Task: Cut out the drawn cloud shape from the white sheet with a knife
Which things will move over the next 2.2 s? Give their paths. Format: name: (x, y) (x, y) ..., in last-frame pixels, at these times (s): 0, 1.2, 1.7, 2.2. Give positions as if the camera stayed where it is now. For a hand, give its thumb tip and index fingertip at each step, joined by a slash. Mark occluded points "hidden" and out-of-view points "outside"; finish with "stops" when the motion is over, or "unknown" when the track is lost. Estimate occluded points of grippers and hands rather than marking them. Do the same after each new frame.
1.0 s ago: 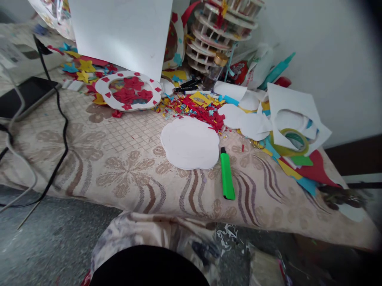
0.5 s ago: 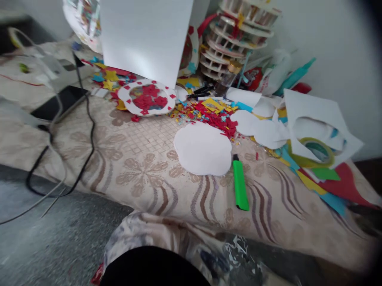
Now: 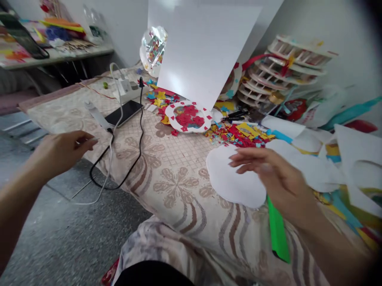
white hot glue gun with black cord: (98, 117) (98, 113) (38, 34) (6, 43)
white charging cable: (107, 175) (108, 167) (82, 172) (82, 172)
left hand: (98, 143)/(95, 143) (108, 115)/(100, 123) (72, 65)/(72, 82) (57, 87)/(64, 103)
right hand: (258, 166)/(237, 155) (150, 173)/(146, 173) (120, 201)/(116, 202) (136, 162)/(134, 158)

